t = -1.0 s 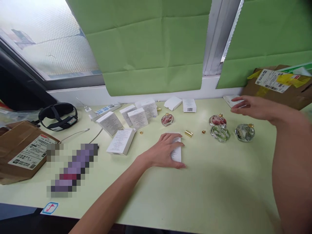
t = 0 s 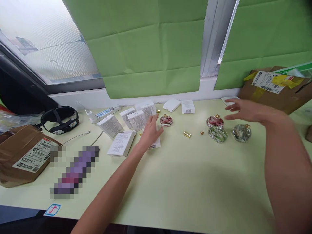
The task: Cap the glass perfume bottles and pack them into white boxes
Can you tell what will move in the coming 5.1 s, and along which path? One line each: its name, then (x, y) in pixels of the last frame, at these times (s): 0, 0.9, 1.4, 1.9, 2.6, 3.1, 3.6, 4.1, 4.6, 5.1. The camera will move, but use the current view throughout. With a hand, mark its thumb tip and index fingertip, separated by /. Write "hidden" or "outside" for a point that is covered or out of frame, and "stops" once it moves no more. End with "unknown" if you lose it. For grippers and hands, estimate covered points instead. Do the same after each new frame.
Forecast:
round glass perfume bottle with pink flowers: (166, 121) (179, 136) (183, 141) (182, 142) (182, 142) (182, 145) stops
small gold spray nozzle: (202, 133) (202, 133) (199, 134) (199, 134) (199, 134) (187, 133) (182, 131) (171, 138) (171, 137) (178, 131)
left hand: (162, 127)/(160, 115) (179, 138)/(176, 133) (182, 144)/(180, 139) (182, 145)/(180, 138) (182, 145)/(180, 139) (183, 147)/(181, 142) (182, 144)/(178, 135) (174, 142)/(173, 138) (173, 138)/(173, 134) (184, 145)/(179, 132)
right hand: (226, 113)/(226, 98) (201, 130)/(194, 125) (206, 136)/(196, 135) (204, 138)/(196, 136) (204, 139)/(198, 136) (190, 137)/(188, 135) (185, 134)/(183, 134) (174, 142)/(172, 141) (175, 137)/(171, 138) (181, 132)/(180, 134)

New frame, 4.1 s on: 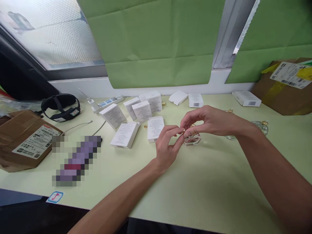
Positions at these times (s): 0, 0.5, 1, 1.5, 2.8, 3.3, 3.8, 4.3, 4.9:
round glass perfume bottle with pink flowers: (192, 138) (192, 138) (191, 138) (191, 142) (193, 146) (194, 146) (194, 146) (194, 144) (194, 144)
small gold spray nozzle: (184, 131) (183, 129) (191, 123) (206, 127) (250, 142) (237, 141) (246, 143) (204, 130) (196, 137)
left hand: (185, 135)/(184, 131) (184, 131)/(183, 127) (193, 139)/(188, 125) (196, 153)/(191, 125) (197, 153)/(196, 137) (197, 153)/(196, 138) (197, 154)/(196, 138) (196, 150)/(195, 137) (195, 149)/(194, 135)
right hand: (187, 135)/(183, 134) (188, 130)/(182, 130) (194, 125)/(191, 127) (207, 131)/(205, 129) (243, 145)/(242, 142) (233, 142)/(231, 140) (245, 144)/(238, 141) (207, 132)/(204, 129) (200, 139)/(196, 138)

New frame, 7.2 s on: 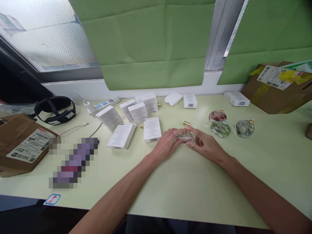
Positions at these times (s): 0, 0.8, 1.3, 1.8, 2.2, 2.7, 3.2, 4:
gold cylindrical cap: (187, 124) (191, 105) (189, 120) (186, 127) (186, 130) (185, 131) (185, 131) (186, 129)
left hand: (182, 141)/(185, 131) (183, 140)/(180, 124) (183, 140)/(180, 125) (184, 141)/(181, 124) (183, 142)/(181, 123) (183, 141)/(185, 125) (183, 141)/(185, 125) (153, 121)/(152, 113)
right hand: (190, 140)/(186, 125) (193, 107)/(191, 106) (192, 119)/(188, 118) (189, 127)/(186, 128) (187, 125)/(181, 124) (188, 128)/(187, 130) (184, 128)/(184, 131) (185, 142)/(181, 132)

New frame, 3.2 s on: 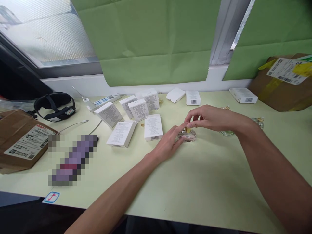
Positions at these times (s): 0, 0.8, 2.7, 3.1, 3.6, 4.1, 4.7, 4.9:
white perfume box: (153, 127) (155, 127) (183, 131) stops
round glass perfume bottle with pink flowers: (187, 136) (186, 135) (182, 118) (181, 121) (179, 125) (179, 126) (180, 128) (180, 128)
gold cylindrical cap: (188, 129) (190, 127) (193, 109) (189, 114) (186, 117) (185, 123) (182, 125) (182, 126)
left hand: (186, 139)/(189, 123) (154, 118)/(153, 110) (182, 133)/(176, 119) (181, 132)/(176, 119) (180, 130)/(178, 123) (181, 131)/(179, 121) (176, 127)/(180, 120) (173, 123)/(180, 120)
right hand: (188, 126)/(188, 129) (189, 140)/(184, 130) (186, 123)/(187, 119) (183, 125)/(189, 122) (184, 123)/(188, 126) (186, 127)/(185, 128) (192, 119)/(186, 120) (196, 119)/(191, 112)

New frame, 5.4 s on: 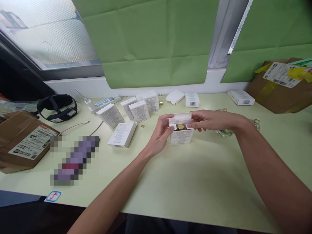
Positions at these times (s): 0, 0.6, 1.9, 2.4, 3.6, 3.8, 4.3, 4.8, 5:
left hand: (174, 126)/(174, 118) (175, 126)/(171, 125) (176, 129)/(184, 127) (176, 129)/(184, 127) (176, 131)/(182, 125) (180, 136)/(182, 131) (181, 137)/(182, 134) (180, 134)/(180, 134) (180, 134)/(181, 134)
right hand: (188, 129)/(193, 128) (187, 127)/(188, 125) (186, 130)/(181, 126) (189, 131)/(182, 126) (186, 128)/(182, 127) (186, 126)/(183, 127) (188, 132)/(181, 126) (185, 129)/(182, 129) (186, 130)/(182, 130)

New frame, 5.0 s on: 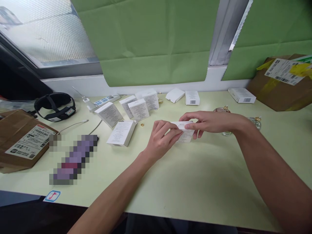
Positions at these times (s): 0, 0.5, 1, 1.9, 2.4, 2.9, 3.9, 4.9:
white perfume box: (183, 132) (183, 132) (183, 132) (184, 131) (184, 131) (172, 106) (169, 103) (171, 101)
white perfume box: (193, 98) (193, 98) (193, 98) (193, 98) (193, 98) (193, 98) (193, 98) (189, 111)
left hand: (180, 133)/(181, 133) (180, 134)/(183, 130) (180, 135)/(187, 128) (180, 134)/(187, 127) (183, 133)/(188, 120) (174, 103)/(175, 95) (170, 97)/(173, 88) (176, 112)/(182, 112)

